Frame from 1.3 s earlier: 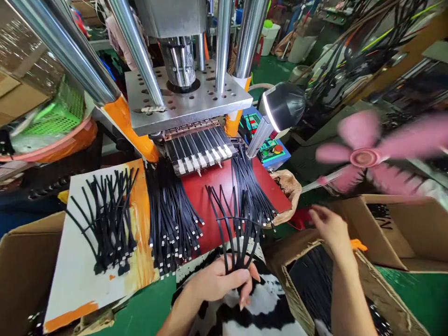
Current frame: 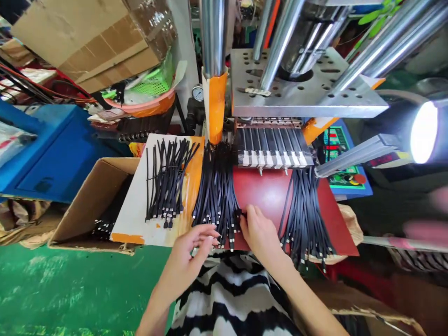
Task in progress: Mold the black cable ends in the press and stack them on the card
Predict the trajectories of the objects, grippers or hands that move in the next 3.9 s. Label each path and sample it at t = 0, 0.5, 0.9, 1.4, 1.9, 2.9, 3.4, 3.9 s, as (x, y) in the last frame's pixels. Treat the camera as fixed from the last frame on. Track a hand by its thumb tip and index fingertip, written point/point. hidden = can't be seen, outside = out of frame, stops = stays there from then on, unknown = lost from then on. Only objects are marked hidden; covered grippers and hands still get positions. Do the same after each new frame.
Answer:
flat black cable: hidden (253, 204) (261, 208) (277, 220) (269, 226) (250, 189) hidden hidden
flat black cable: (286, 203) (285, 207) (278, 205) (282, 224) (281, 226) (254, 191) hidden hidden
left hand: (211, 238)/(215, 232) (264, 228)/(264, 236) (276, 232)/(273, 238) (279, 252)/(280, 264) (289, 211)/(291, 217) (254, 146)/(253, 153) (241, 163)/(250, 154) (248, 172)/(254, 155)
right hand: (246, 217)/(243, 217) (274, 241)/(279, 245) (276, 248)/(277, 256) (277, 223)/(268, 235) (272, 228)/(264, 235) (249, 222)/(261, 239) (244, 136)/(256, 143) (246, 134)/(254, 140)

